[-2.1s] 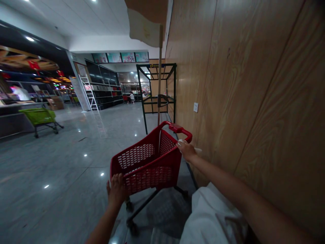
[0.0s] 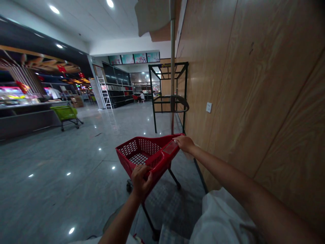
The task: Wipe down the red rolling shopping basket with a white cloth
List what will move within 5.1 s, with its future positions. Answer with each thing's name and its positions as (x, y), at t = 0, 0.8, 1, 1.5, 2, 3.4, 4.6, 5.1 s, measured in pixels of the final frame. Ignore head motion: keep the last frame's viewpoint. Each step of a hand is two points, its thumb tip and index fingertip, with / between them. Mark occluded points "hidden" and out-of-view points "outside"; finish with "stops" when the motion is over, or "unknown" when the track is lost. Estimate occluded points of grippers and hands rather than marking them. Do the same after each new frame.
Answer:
red rolling shopping basket: (146, 160) (141, 159) (139, 159) (140, 160) (140, 159) (151, 159) (155, 161) (156, 161)
white cloth: (185, 148) (180, 154) (170, 165) (165, 158) (172, 160) (153, 175) (168, 173) (178, 170)
left hand: (150, 171)/(151, 172) (156, 148)/(153, 151) (154, 150)/(153, 152) (155, 153)/(156, 149) (152, 153)/(153, 154) (143, 165)/(143, 166) (147, 159)/(147, 163) (146, 158)/(146, 161)
right hand: (176, 139)/(172, 139) (168, 149)/(164, 149) (161, 153)/(156, 152) (163, 158)/(154, 151) (172, 159)/(163, 151) (143, 159)/(143, 157) (158, 162)/(155, 160) (174, 161)/(170, 159)

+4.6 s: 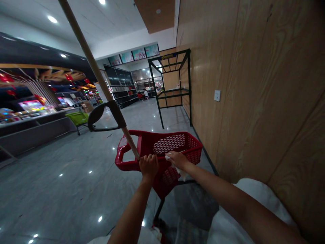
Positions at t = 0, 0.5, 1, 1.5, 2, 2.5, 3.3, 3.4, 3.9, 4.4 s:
red rolling shopping basket: (164, 157) (165, 157) (168, 157) (170, 158) stops
white cloth: (179, 169) (189, 164) (173, 169) (172, 177) (192, 172) (179, 170) (173, 167) (173, 168) (173, 171) (187, 170)
left hand: (156, 156)/(156, 160) (155, 156)/(155, 158) (157, 158)/(156, 161) (160, 158)/(160, 160) stops
right hand: (167, 158)/(164, 156) (183, 156)/(179, 154) (166, 161)/(161, 157) (165, 161)/(160, 157) (187, 160)/(183, 156) (175, 161)/(174, 160) (168, 150)/(167, 152) (167, 152)/(168, 154) (167, 162)/(165, 160) (180, 162)/(178, 159)

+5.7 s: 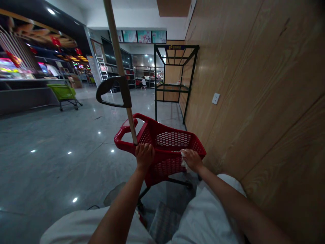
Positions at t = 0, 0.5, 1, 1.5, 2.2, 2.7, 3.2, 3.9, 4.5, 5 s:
white cloth: (184, 161) (164, 160) (171, 162) (186, 163) (181, 163) (158, 162) (171, 159) (156, 166) (176, 163) (174, 161)
right hand: (184, 155)/(181, 151) (160, 151)/(159, 150) (167, 150)/(165, 148) (184, 156)/(182, 153) (179, 155)/(177, 153) (155, 147)/(155, 145) (163, 145)/(163, 146) (153, 153)/(150, 150) (173, 157)/(172, 151) (172, 154)/(171, 151)

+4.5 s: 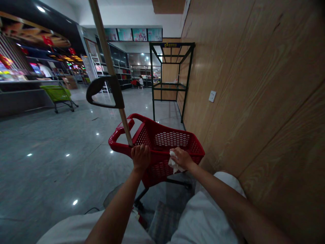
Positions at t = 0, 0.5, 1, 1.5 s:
white cloth: (174, 163) (172, 160) (154, 159) (188, 157)
right hand: (171, 157)/(170, 151) (170, 154)/(169, 151) (153, 150)/(152, 147) (188, 152)/(186, 148)

